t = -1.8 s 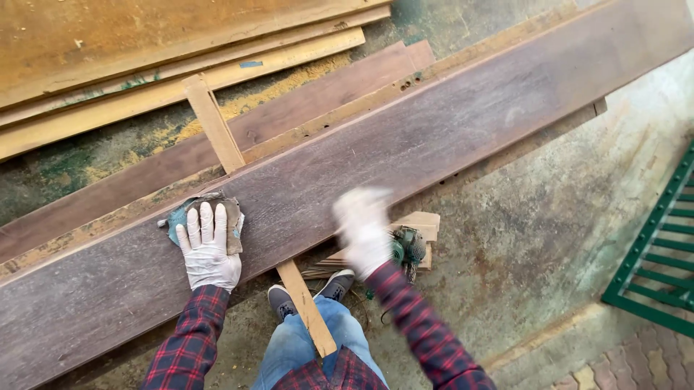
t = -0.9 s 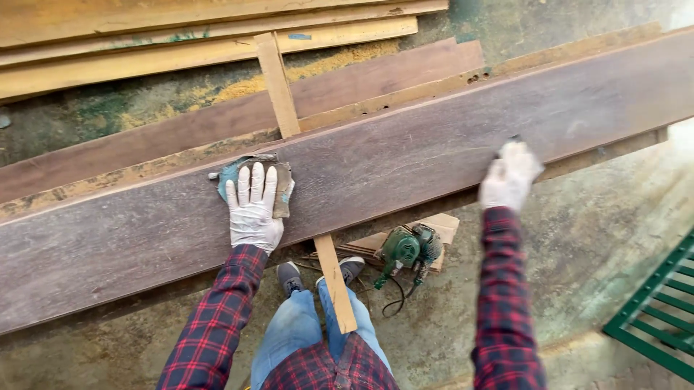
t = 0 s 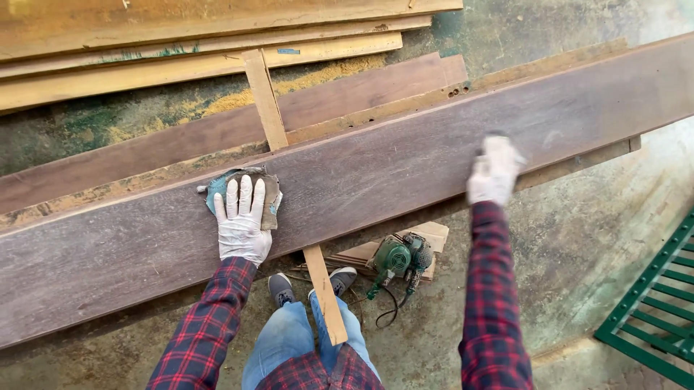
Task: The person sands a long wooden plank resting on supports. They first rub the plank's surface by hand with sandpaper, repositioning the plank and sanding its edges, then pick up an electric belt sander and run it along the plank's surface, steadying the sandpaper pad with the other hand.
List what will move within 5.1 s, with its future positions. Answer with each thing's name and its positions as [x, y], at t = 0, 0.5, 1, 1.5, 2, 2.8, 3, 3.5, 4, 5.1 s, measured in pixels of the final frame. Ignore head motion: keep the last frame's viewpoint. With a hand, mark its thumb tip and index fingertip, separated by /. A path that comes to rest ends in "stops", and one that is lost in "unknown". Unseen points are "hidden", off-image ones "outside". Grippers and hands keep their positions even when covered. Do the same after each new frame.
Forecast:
worn blue-backed sandpaper bundle: [243, 194] [241, 195] [242, 192] [241, 194] [233, 200] [110, 219] [109, 222] [111, 198] [217, 179] [344, 167]
flat grey sandpaper piece: [498, 143] [456, 149] [384, 135] [309, 181] [310, 155] [301, 222] [349, 219] [468, 238] [512, 336] [665, 314]
left hand: [270, 218]/[261, 181] [266, 217]/[257, 182] [265, 218]/[259, 180] [264, 216]/[255, 179] [257, 219]/[240, 184] [150, 238]/[119, 206] [148, 236]/[114, 203] [155, 218]/[123, 179] [252, 190]/[244, 170] [352, 181]/[333, 162]
right hand: [482, 159]/[488, 141] [444, 171]/[436, 157] [374, 162]/[361, 137] [300, 220]/[287, 189] [296, 178]/[286, 149] [296, 253]/[275, 224] [320, 230]/[324, 206] [454, 241]/[458, 241] [523, 341]/[524, 329] [682, 318]/[666, 311]

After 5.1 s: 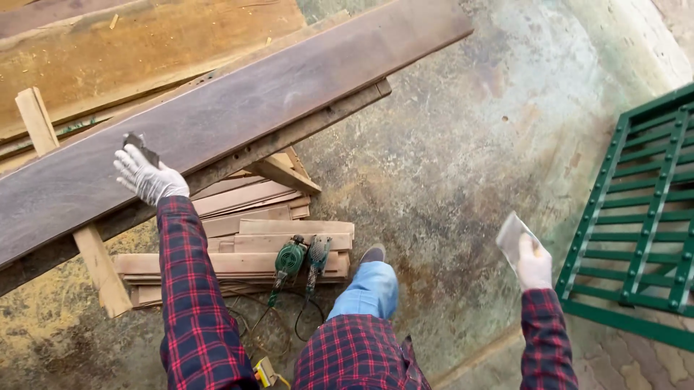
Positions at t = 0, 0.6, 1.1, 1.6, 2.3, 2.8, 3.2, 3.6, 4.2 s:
worn blue-backed sandpaper bundle: [140, 152] [184, 149] [185, 148] [183, 146] [184, 144] [190, 149] [185, 148] [190, 152] [197, 150]
flat grey sandpaper piece: [515, 237] [352, 64] [411, 32] [466, 2] [457, 4] [326, 77] [384, 64] [442, 51] [403, 66]
left hand: [156, 164]/[124, 149] [215, 152]/[187, 132] [215, 156]/[184, 135] [212, 152]/[183, 139] [206, 149]/[182, 136] [212, 154]/[188, 139] [206, 151]/[183, 137] [212, 154]/[187, 139] [223, 154]/[194, 137]
right hand: [526, 236]/[519, 235] [345, 85]/[342, 75] [466, 16]/[469, 1] [459, 12]/[455, 8] [444, 22]/[445, 27] [342, 88]/[323, 77] [498, 15]/outside [456, 53]/[446, 37] [412, 92]/[389, 73]

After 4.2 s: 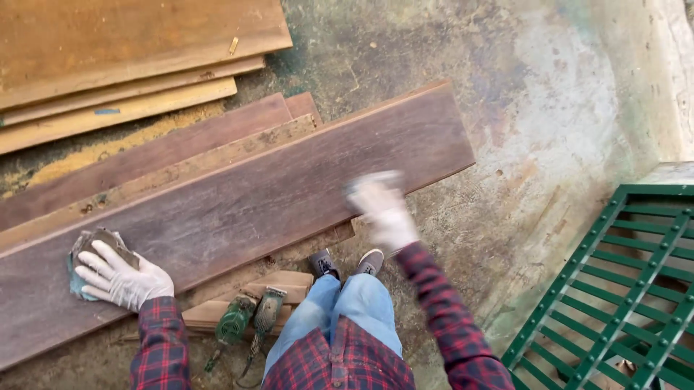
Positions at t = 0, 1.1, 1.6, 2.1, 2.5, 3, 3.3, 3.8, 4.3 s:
worn blue-backed sandpaper bundle: [100, 261] [101, 272] [143, 243] [57, 266] [219, 214] [310, 166] [302, 167] [339, 152] [310, 148]
flat grey sandpaper piece: [372, 185] [307, 177] [342, 156] [363, 179] [346, 174] [390, 192] [450, 171] [495, 181] [545, 173]
left hand: [138, 256]/[96, 244] [127, 251]/[87, 252] [175, 255]/[162, 224] [80, 267]/[67, 248] [224, 234]/[215, 204] [323, 182]/[316, 153] [325, 176]/[315, 157] [355, 163]/[350, 138] [319, 188]/[311, 139]
right hand: [377, 217]/[352, 195] [325, 211]/[291, 196] [339, 179]/[336, 155] [361, 199]/[357, 177] [343, 202]/[332, 178] [383, 218]/[379, 195] [444, 189]/[444, 168] [492, 182]/[497, 164] [556, 177]/[556, 168]

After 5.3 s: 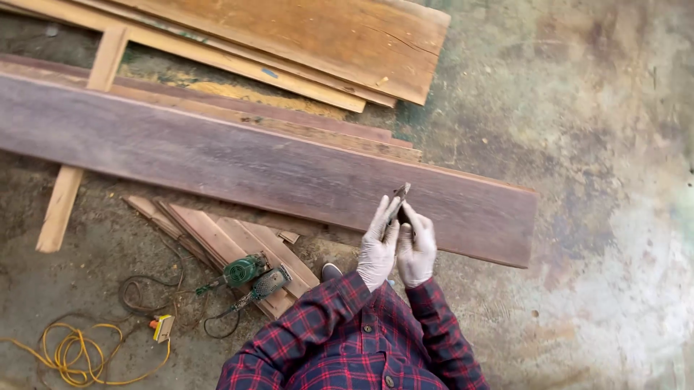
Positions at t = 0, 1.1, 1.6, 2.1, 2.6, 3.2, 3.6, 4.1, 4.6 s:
worn blue-backed sandpaper bundle: [395, 206] [396, 239] [428, 258] [454, 262] [386, 205] [380, 213] [382, 225] [385, 242] [383, 244]
folded brown sandpaper piece: hidden hidden [449, 226] [458, 229] [512, 190] [513, 190] [514, 207] [534, 237] [531, 237]
left hand: [398, 223]/[395, 200] [394, 237]/[394, 220] [422, 254]/[421, 225] [446, 260]/[450, 251] [393, 221]/[396, 197] [410, 227]/[385, 199] [406, 237]/[385, 211] [409, 251]/[385, 227] [409, 253]/[384, 229]
right hand: [404, 223]/[407, 206] [401, 235]/[397, 219] [441, 223]/[440, 218] [463, 246]/[443, 226] [510, 196]/[515, 191] [511, 192]/[519, 190] [510, 209]/[520, 208] [530, 239]/[541, 238] [520, 237]/[526, 235]

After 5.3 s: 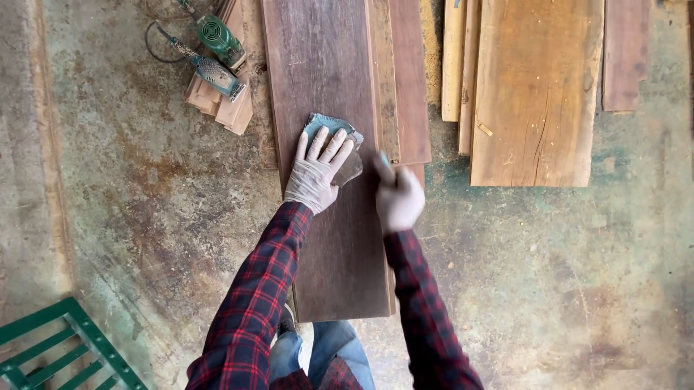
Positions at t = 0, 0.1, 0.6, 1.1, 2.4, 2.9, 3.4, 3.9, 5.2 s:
worn blue-backed sandpaper bundle: [333, 146] [333, 144] [333, 145] [334, 152] [337, 141] [335, 143] [336, 147] [338, 142] [362, 304]
folded brown sandpaper piece: [384, 169] [379, 128] [394, 239] [397, 294] [414, 295] [410, 285] [412, 294] [409, 287] [407, 276]
left hand: [336, 182]/[349, 138] [337, 183]/[350, 137] [336, 187]/[352, 140] [334, 187]/[352, 146] [339, 177]/[359, 135] [334, 178]/[354, 137] [338, 184]/[355, 139] [337, 178]/[357, 137] [353, 300]/[370, 292]
right hand: [391, 174]/[392, 183] [389, 137]/[392, 143] [396, 236]/[398, 252] [394, 290]/[399, 303] [412, 300]/[416, 296] [398, 282]/[405, 287] [406, 292]/[411, 297] [401, 290]/[405, 283] [403, 280]/[413, 279]

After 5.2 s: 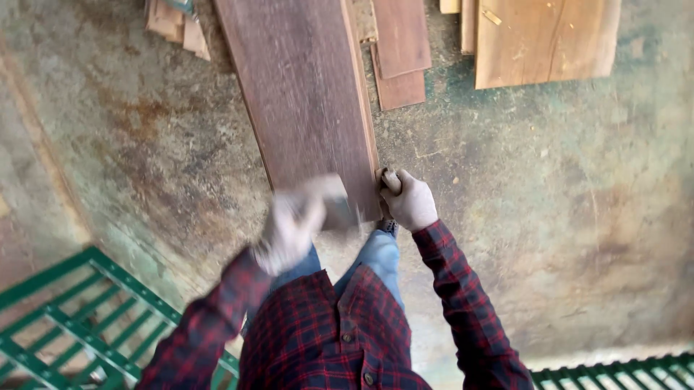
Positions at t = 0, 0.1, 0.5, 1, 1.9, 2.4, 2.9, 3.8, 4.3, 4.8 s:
worn blue-backed sandpaper bundle: [329, 203] [366, 301] [385, 252] [363, 242] [249, 38] outside outside outside outside outside
folded brown sandpaper piece: [388, 184] [390, 199] [405, 190] [394, 125] outside outside outside outside outside [418, 202]
left hand: [319, 199]/[337, 191] [358, 289]/[381, 262] [376, 259]/[378, 227] [351, 237]/[351, 221] [234, 31]/[238, 21] outside outside outside outside outside
right hand: [384, 188]/[395, 186] [385, 198]/[391, 188] [394, 199]/[400, 188] [385, 131]/[391, 123] outside outside outside outside outside [417, 210]/[410, 201]

